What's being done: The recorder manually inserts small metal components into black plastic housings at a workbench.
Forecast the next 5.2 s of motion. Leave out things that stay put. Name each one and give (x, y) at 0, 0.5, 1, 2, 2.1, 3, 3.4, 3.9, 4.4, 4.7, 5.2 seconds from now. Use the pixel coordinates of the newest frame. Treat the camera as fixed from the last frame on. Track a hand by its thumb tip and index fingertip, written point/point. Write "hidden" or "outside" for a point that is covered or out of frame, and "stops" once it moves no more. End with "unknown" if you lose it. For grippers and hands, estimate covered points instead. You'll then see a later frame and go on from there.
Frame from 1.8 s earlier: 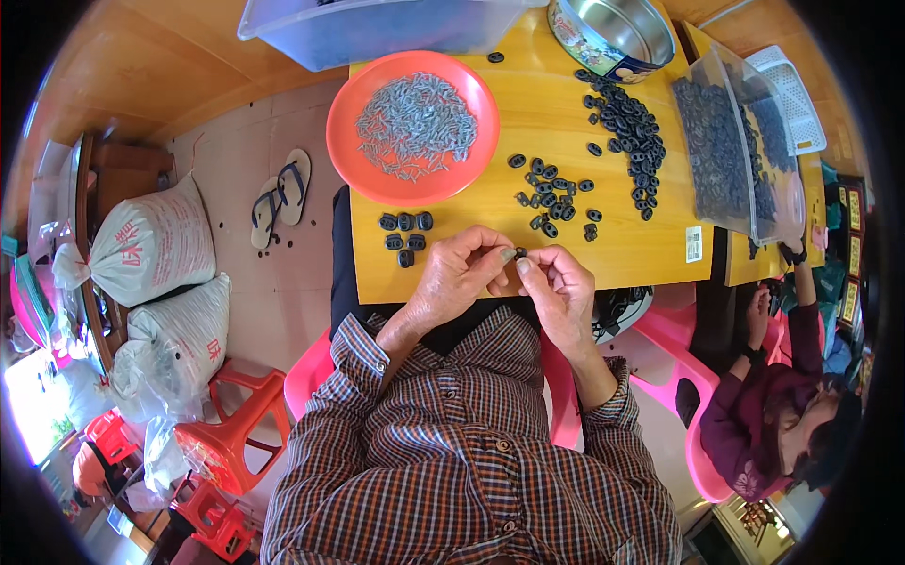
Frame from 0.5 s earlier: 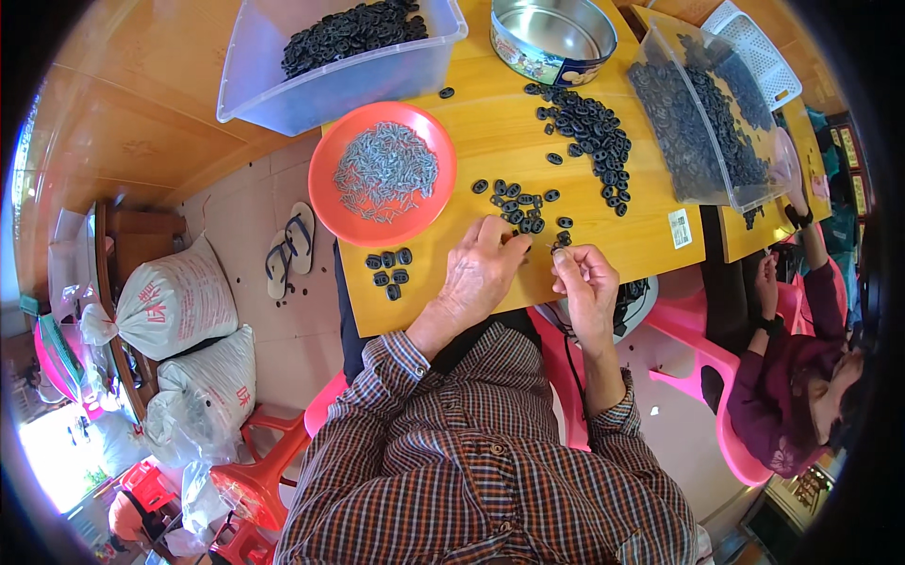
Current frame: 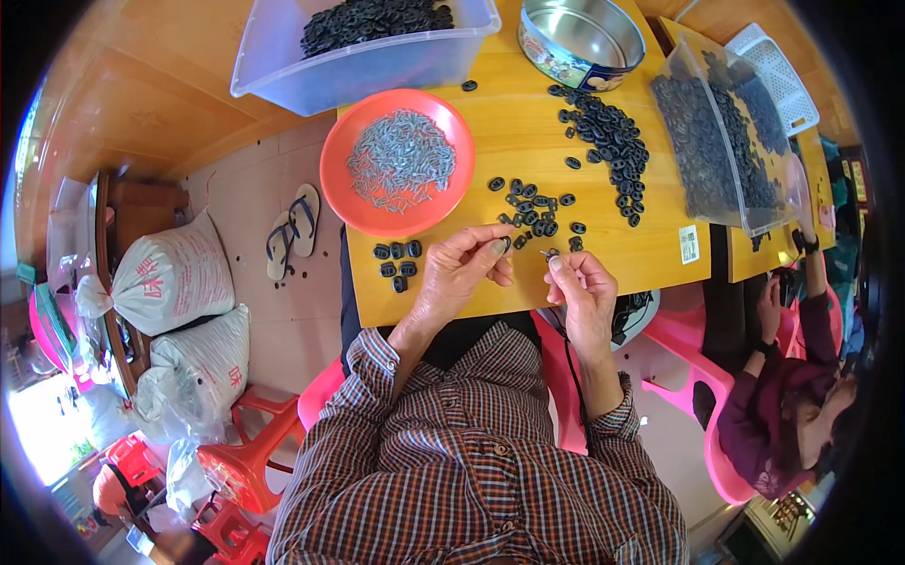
black oval plastic housing: (505, 243) (497, 250) (501, 253) (507, 263) stops
small black plastic insert with springs: (552, 254) (522, 254) (517, 255) (516, 262) stops
left hand: (500, 249)/(508, 228) (496, 263)/(499, 237) (499, 266)/(503, 242) (502, 273)/(511, 250) stops
right hand: (558, 261)/(554, 270) (527, 261)/(526, 269) (521, 262)/(521, 268) (521, 267)/(520, 271) (521, 267)/(520, 271) (522, 267)/(520, 269) (522, 264)/(520, 269) (521, 269)/(519, 268) (522, 267)/(518, 266) (525, 264)/(521, 267) (529, 261)/(523, 265)

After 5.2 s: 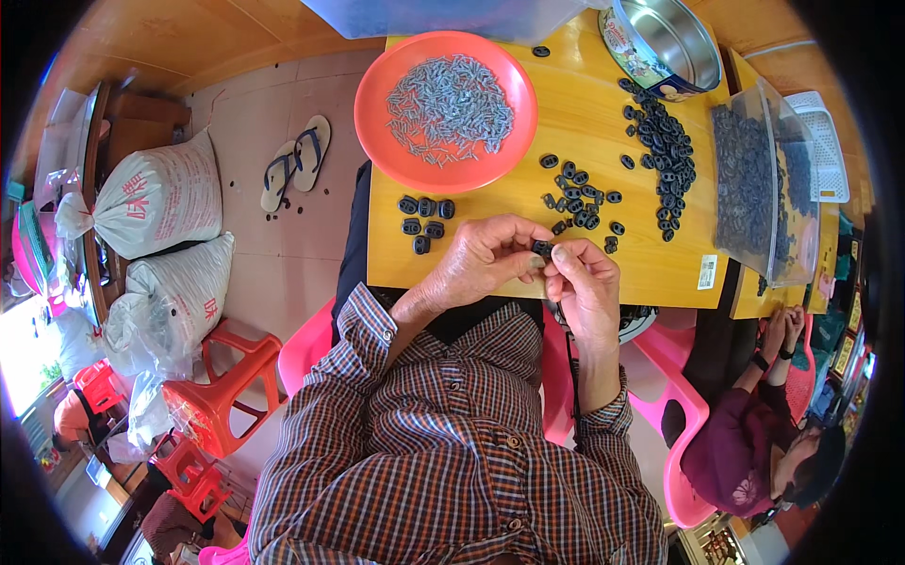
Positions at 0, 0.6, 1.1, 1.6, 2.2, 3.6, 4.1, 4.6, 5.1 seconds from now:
black oval plastic housing: (540, 249) (534, 240) (535, 240) (537, 243) (541, 246) (542, 253) (541, 262) (541, 257) (482, 244)
left hand: (535, 260)/(546, 236) (530, 254)/(542, 230) (532, 255)/(544, 231) (533, 256)/(546, 233) (535, 255)/(550, 233) (536, 263)/(549, 242) (534, 270)/(548, 252) (533, 270)/(547, 249) (483, 256)/(484, 236)
right hand: (565, 251)/(557, 253) (560, 264)/(566, 246) (551, 264)/(560, 246) (556, 262)/(557, 241) (556, 261)/(557, 242) (554, 259)/(557, 250) (548, 264)/(554, 257) (553, 258)/(555, 256) (532, 282)/(534, 280)

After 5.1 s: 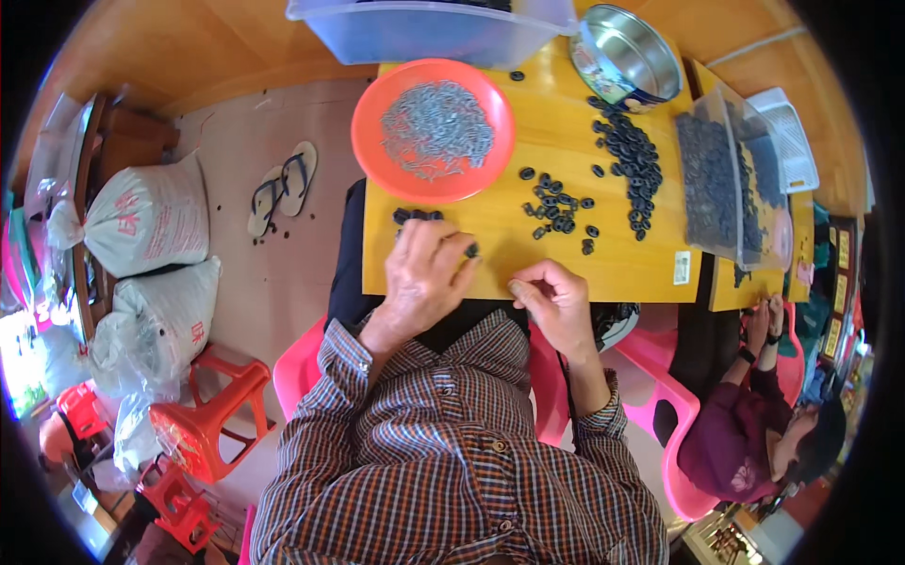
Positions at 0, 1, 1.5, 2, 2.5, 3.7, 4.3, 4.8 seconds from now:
black oval plastic housing: (471, 250) (441, 234) stops
small black plastic insert: (539, 233) (539, 233) (540, 241) (540, 250) (541, 259) (545, 262) (541, 269) (544, 282)
left hand: (471, 262)/(473, 242) (436, 251)/(439, 225) (521, 248)/(526, 232) (523, 251)/(530, 240) (534, 250)/(543, 235) (536, 255)/(542, 257) (537, 263)/(538, 264) (537, 280)/(546, 266)
right hand: (518, 285)/(520, 283) (565, 243)/(571, 230) (559, 268)/(562, 264) (557, 269)/(559, 263) (551, 262)/(544, 247) (558, 265)/(549, 269) (551, 271)/(544, 278) (557, 280)/(549, 286)

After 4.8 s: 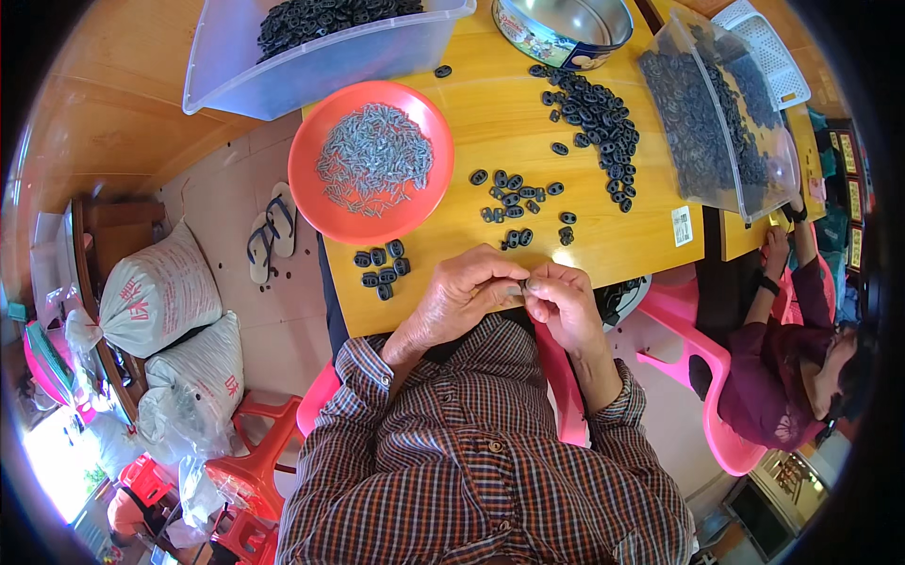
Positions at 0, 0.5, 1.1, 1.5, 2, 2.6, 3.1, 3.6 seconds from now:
small black plastic insert: (523, 285) (519, 268) (517, 267) (516, 267) (522, 262) (533, 252) (533, 254) (528, 261)
small metal spring: hidden hidden hidden hidden (436, 223) (430, 223) (432, 223) (515, 261)
left hand: (514, 287)/(519, 272) (509, 275)/(510, 269) (480, 255)/(475, 238) (434, 228)/(407, 191) (429, 226)/(417, 202) (424, 228)/(422, 208) (423, 229)/(430, 208) (498, 263)/(504, 239)
right hand: (536, 281)/(529, 288) (528, 278)/(525, 274) (524, 274)/(528, 276) (525, 273)/(526, 277) (530, 268)/(530, 273) (541, 257)/(541, 270) (540, 257)/(539, 268) (536, 265)/(533, 272)

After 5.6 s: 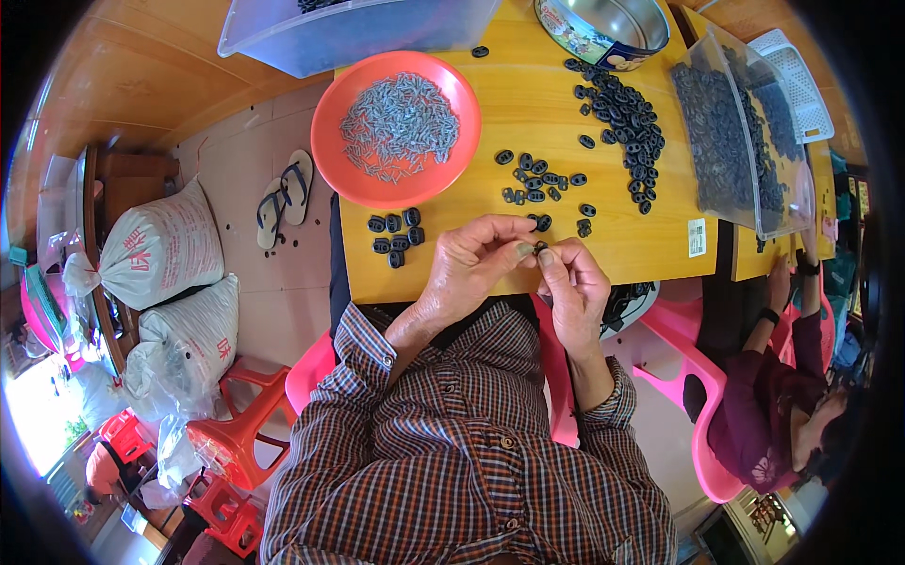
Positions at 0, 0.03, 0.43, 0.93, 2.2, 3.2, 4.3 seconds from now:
small black plastic insert: (540, 249) (540, 248) (536, 247) (533, 252) (541, 250) hidden (570, 233)
left hand: (523, 249)/(529, 230) (522, 247)/(529, 228) (521, 242)/(518, 244) (519, 244)/(515, 246) (520, 242)/(518, 243) (501, 227)/(506, 212) (514, 226)/(520, 210)

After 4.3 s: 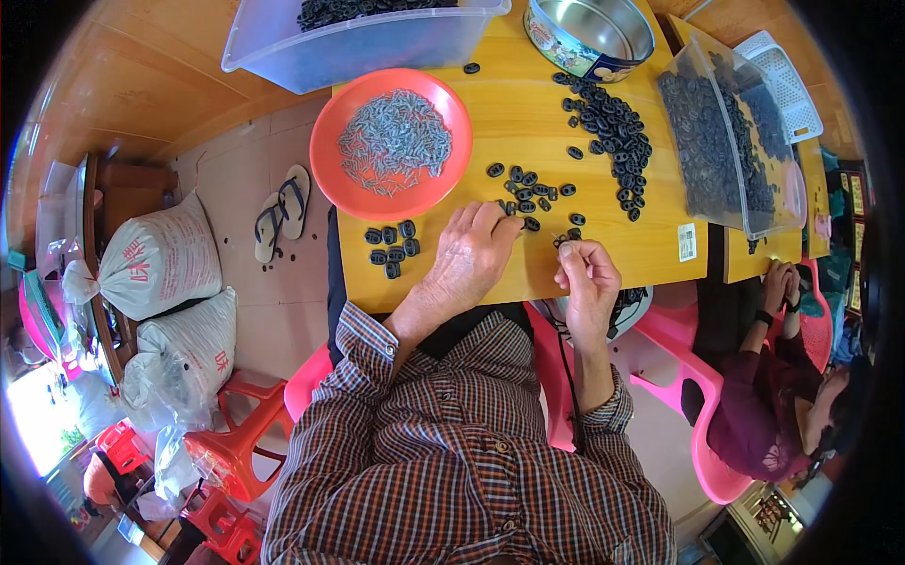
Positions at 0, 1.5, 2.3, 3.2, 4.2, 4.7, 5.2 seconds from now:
small black plastic insert: (561, 242) (544, 244) (536, 243) (534, 253) (532, 258) stops
black oval plastic housing: hidden (520, 257) (499, 237) (503, 242) (515, 247) (516, 251) (519, 257)
left hand: (507, 236)/(512, 221) (498, 263)/(520, 247) (492, 245)/(504, 227) (499, 248)/(508, 232) (509, 259)/(516, 235) (511, 266)/(523, 238) (511, 271)/(526, 243)
right hand: (570, 248)/(563, 255) (551, 246)/(542, 249) (543, 249)/(536, 250) (543, 260)/(538, 261) (540, 263)/(536, 266) stops

